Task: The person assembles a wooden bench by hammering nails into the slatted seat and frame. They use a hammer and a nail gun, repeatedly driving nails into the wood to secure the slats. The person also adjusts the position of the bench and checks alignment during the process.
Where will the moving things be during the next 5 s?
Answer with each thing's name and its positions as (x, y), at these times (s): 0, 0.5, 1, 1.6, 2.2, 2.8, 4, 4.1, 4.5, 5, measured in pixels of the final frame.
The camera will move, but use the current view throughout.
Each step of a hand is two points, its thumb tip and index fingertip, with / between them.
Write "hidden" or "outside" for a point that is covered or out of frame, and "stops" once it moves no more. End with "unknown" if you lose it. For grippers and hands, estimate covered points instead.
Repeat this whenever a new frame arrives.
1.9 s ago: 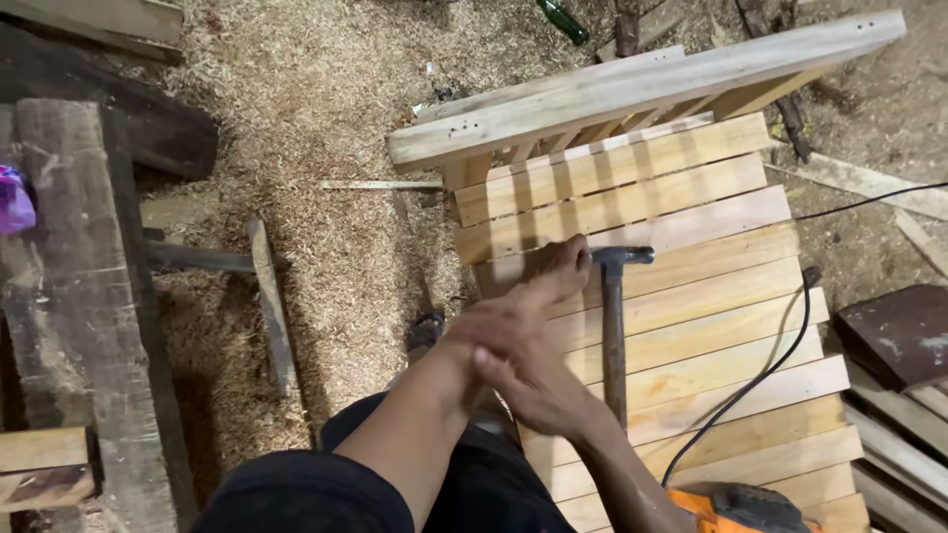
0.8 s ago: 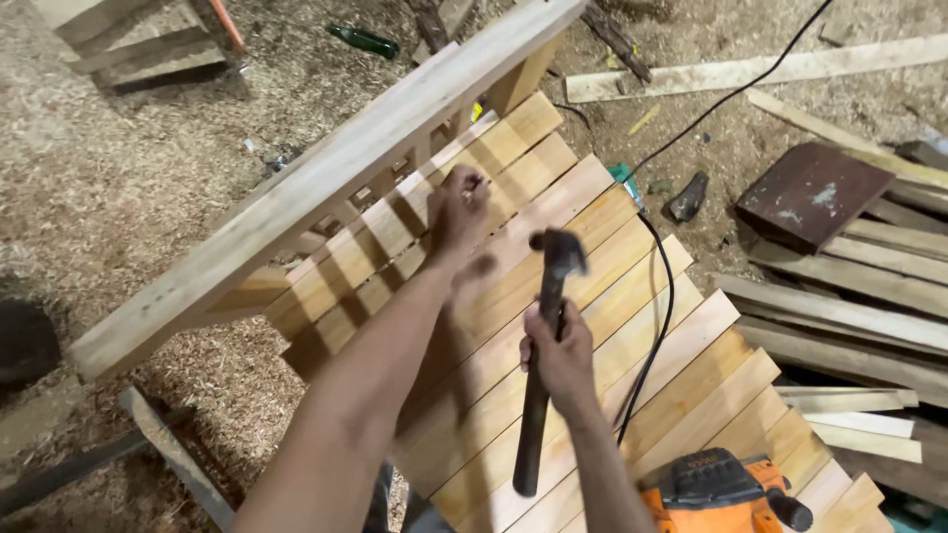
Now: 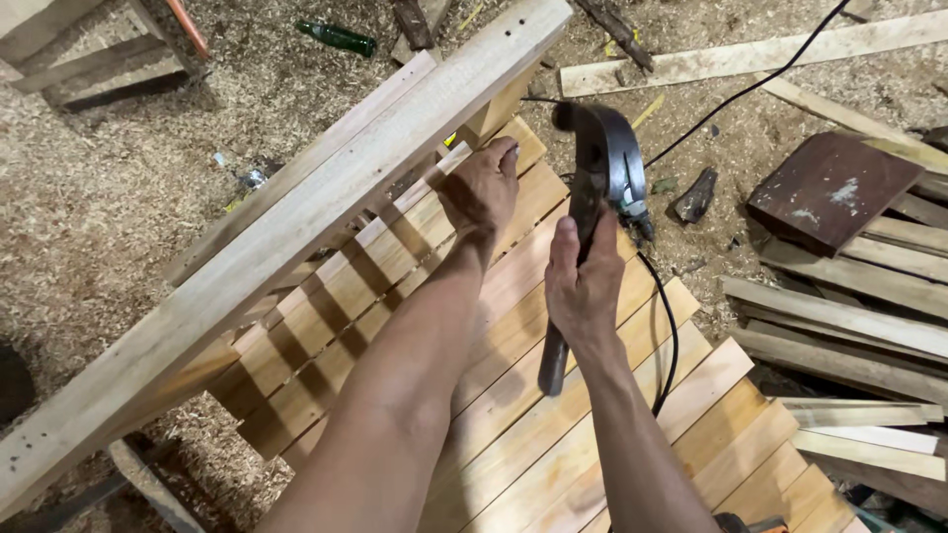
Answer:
claw hammer: (581, 222) (557, 222) (558, 180) (569, 223) (548, 224) (532, 249) (446, 379) (450, 377) (439, 367) (420, 371)
left hand: (514, 149)/(512, 153) (519, 148)/(521, 147) (472, 210)/(449, 192) (473, 207)/(445, 192) (473, 209)/(438, 172) (464, 204)/(426, 145) (412, 389)/(410, 374) (415, 395)/(412, 379) (395, 360)/(398, 352) (370, 272)/(378, 263)
right hand: (563, 224)/(568, 216) (538, 208)/(548, 198) (543, 153)/(558, 153) (567, 206)/(563, 214) (532, 195)/(537, 201) (524, 198)/(527, 214) (414, 371)/(449, 353) (416, 372)/(451, 355) (410, 356)/(439, 347) (413, 344)/(421, 355)

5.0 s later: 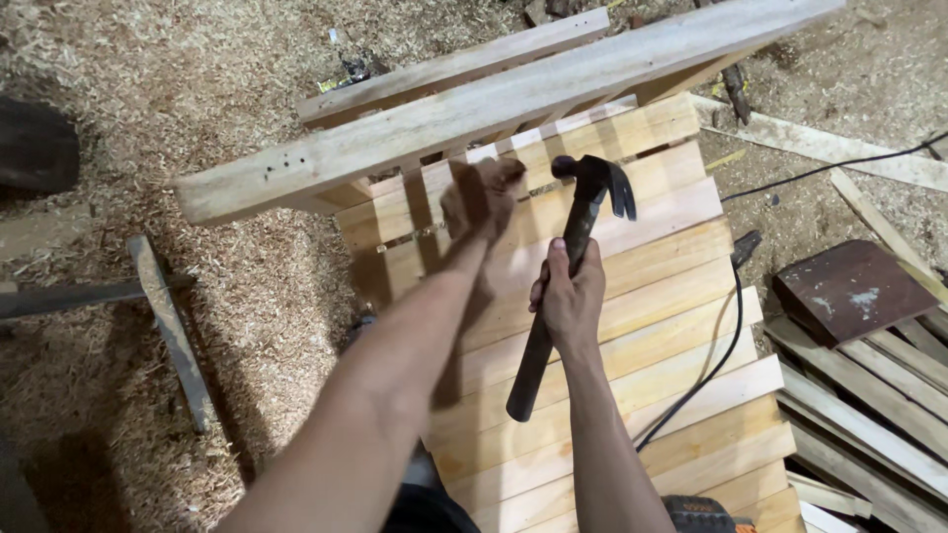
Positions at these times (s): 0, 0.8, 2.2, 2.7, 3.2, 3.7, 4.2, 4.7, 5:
claw hammer: (569, 259) (548, 255) (542, 269) (566, 323) (559, 354) (550, 370) stops
orange corded electric planer: (707, 517) (707, 517) (707, 517) (707, 517) (707, 517) (707, 517) (707, 517) (676, 520) outside
left hand: (514, 176)/(520, 171) (515, 178)/(513, 172) (498, 155)/(502, 139) (469, 247)/(483, 258) (521, 363)/(534, 365) (577, 468)/(591, 470) outside (605, 480)/(570, 495) (674, 492)/(666, 454)
right hand: (557, 240)/(555, 254) (536, 226)/(545, 230) (538, 233)/(540, 245) (547, 345)/(575, 333) (533, 426)/(540, 411) outside outside outside outside

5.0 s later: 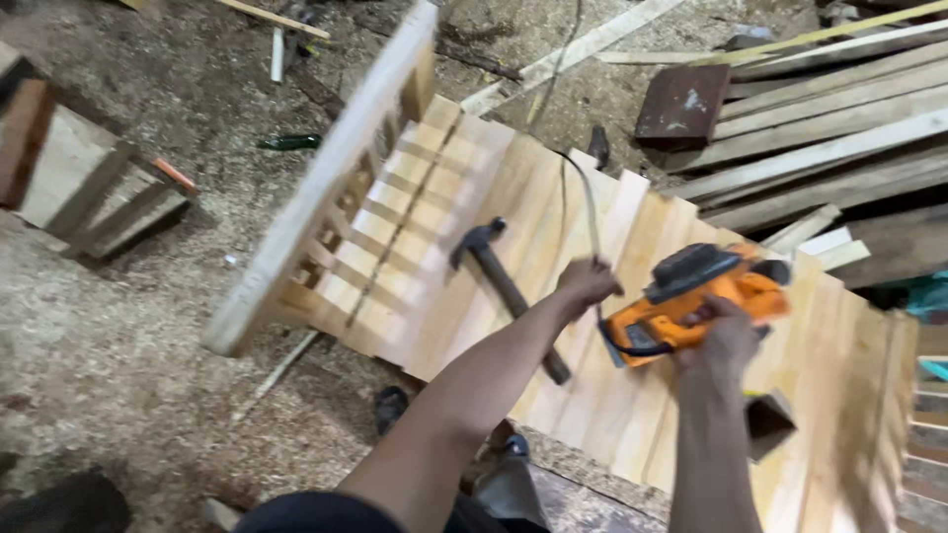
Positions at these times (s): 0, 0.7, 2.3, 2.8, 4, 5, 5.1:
orange corded electric planer: (696, 302) (544, 70) outside outside (415, 115) (421, 121) (421, 121)
left hand: (632, 286)/(617, 276) outside outside outside (384, 60)/(378, 61) (336, 18)/(346, 28) (343, 25)/(351, 34)
right hand: (717, 295)/(718, 294) (520, 121)/(539, 106) outside outside (419, 91)/(416, 95) (369, 27)/(374, 28) (352, 28)/(357, 27)

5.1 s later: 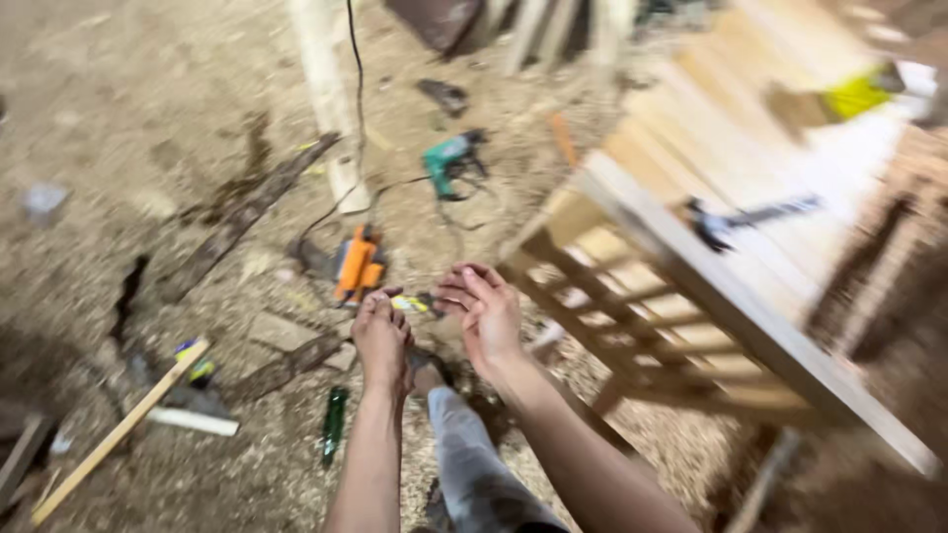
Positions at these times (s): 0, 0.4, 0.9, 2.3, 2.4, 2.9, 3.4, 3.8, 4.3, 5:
claw hammer: (752, 218) (752, 218) (752, 218) (752, 218) (752, 218) (752, 218) (752, 218) (752, 218) (728, 227) (864, 120)
yellow cardboard nail box: (874, 92) (874, 92) (874, 92) (874, 92) (874, 92) (835, 99) (809, 68) (825, 64) stops
left hand: (382, 294)/(397, 287) (574, 322)/(578, 301) (795, 339)/(802, 329) (836, 191)/(836, 178) (824, 189)/(826, 173) (783, 170)/(778, 161) (818, 151)/(803, 147) (792, 172)/(796, 176) (760, 257)/(763, 255) (817, 174)/(825, 186)
right hand: (471, 273)/(461, 267) (676, 355)/(663, 345) (921, 388)/(915, 378) outside/(944, 181) outside/(934, 153) (861, 85)/(844, 75) (833, 43)/(813, 36) (822, 134)/(808, 130) (755, 239)/(730, 213) (859, 171)/(862, 164)

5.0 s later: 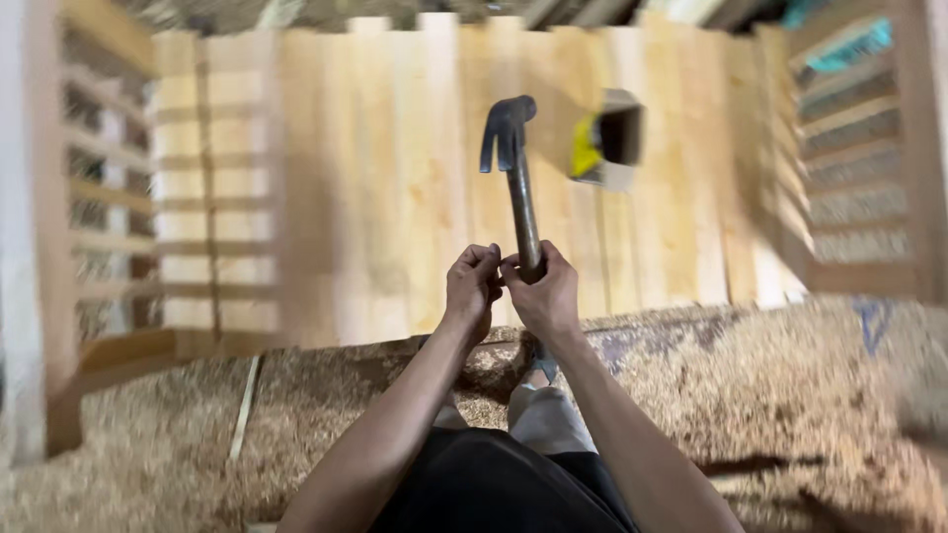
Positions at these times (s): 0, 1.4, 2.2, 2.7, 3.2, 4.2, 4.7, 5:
claw hammer: (521, 200) (777, 386) (792, 381) (785, 373) (790, 377) (787, 377) (767, 356) (775, 357)
left hand: (493, 246)/(491, 264) (731, 276)/(727, 276) (743, 294)/(744, 295) (731, 284)/(734, 295) (743, 289)/(736, 297) (742, 289)/(742, 293) (748, 285)/(732, 293) (750, 279)/(756, 275)
right hand: (503, 264)/(517, 262) (771, 393)/(748, 384) (774, 396)/(737, 396) (747, 389)/(731, 392) (777, 395)/(741, 388) (767, 388)/(737, 392) (745, 371)/(721, 375) (749, 369)/(726, 371)

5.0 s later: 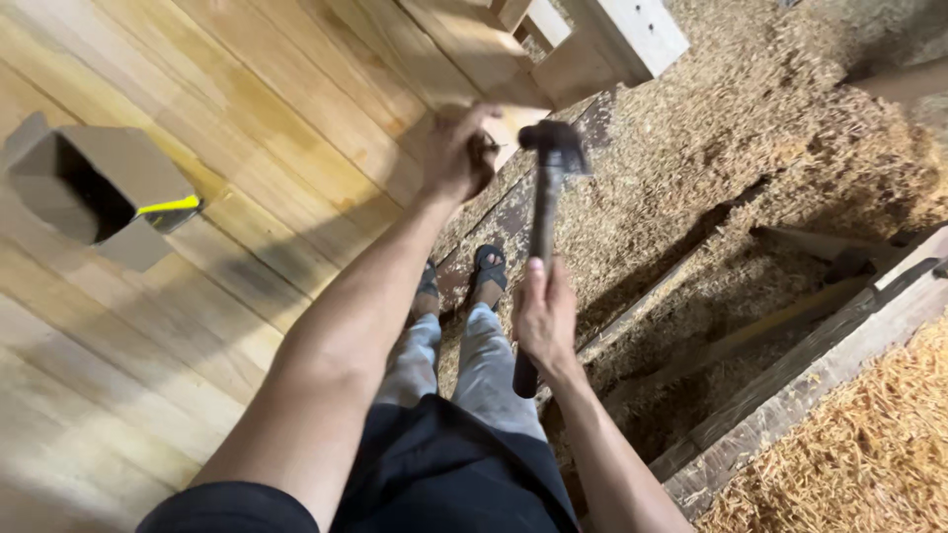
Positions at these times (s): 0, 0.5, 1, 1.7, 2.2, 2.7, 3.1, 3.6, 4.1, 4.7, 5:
claw hammer: (542, 237) (560, 258) (564, 264) (525, 298) (505, 299) (526, 299) (505, 275) (524, 268) (531, 221) (524, 221) (519, 230)
left hand: (498, 125)/(501, 115) (483, 125)/(500, 122) (444, 159)/(446, 149) (478, 169)/(481, 177) (469, 165)/(473, 163) (478, 174)/(480, 178) (474, 163)/(468, 184) (455, 155)/(469, 133) (476, 255)/(483, 222) (455, 279)/(466, 271) (464, 273)/(457, 277)
right hand: (535, 259)/(524, 267) (561, 274)/(544, 292) (533, 278)/(539, 286) (528, 298)/(506, 324) (527, 282)/(493, 302) (527, 305)/(511, 323) (500, 298)/(506, 302) (509, 292)/(509, 301) (490, 275)/(511, 260) (475, 270)/(496, 266) (470, 279)/(489, 281)

